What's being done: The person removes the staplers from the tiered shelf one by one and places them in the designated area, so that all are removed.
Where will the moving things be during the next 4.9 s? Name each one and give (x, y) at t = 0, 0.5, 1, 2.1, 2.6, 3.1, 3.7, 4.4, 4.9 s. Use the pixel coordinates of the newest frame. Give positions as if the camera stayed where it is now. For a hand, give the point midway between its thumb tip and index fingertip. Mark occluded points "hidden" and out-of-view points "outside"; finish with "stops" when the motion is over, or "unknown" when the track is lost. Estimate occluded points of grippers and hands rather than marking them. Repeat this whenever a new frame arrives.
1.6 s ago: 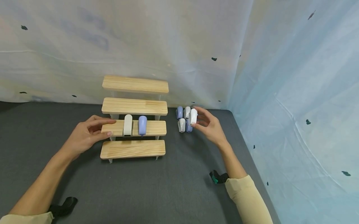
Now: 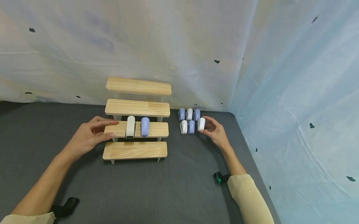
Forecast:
right hand: (200, 124) (199, 126) (197, 127) (202, 122) (199, 121) (190, 123) (179, 124) (170, 127) (160, 127)

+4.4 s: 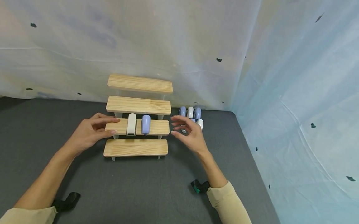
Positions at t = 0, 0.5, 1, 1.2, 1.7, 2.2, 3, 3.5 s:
small lavender-blue stapler: (146, 124) (146, 124) (146, 124) (146, 124) (146, 124) (146, 124) (147, 126) (156, 127)
right hand: (171, 125) (161, 126) (153, 125) (149, 125) (145, 125) (143, 125) (144, 127) (153, 127)

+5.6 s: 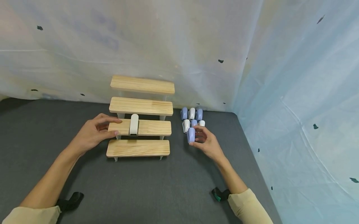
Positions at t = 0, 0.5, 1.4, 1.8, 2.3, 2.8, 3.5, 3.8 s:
right hand: (189, 136) (190, 137) (190, 139) (193, 136) (193, 131) (189, 128) (176, 123) (170, 122)

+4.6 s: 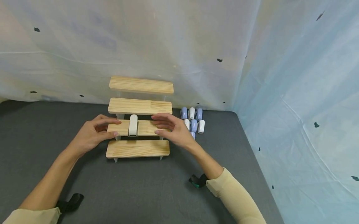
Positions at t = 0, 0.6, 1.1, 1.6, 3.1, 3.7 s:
cream stapler: (133, 125) (133, 125) (133, 125) (133, 125) (146, 129) (160, 129)
right hand: (152, 124) (141, 124) (133, 123) (129, 125) (142, 129) (156, 128)

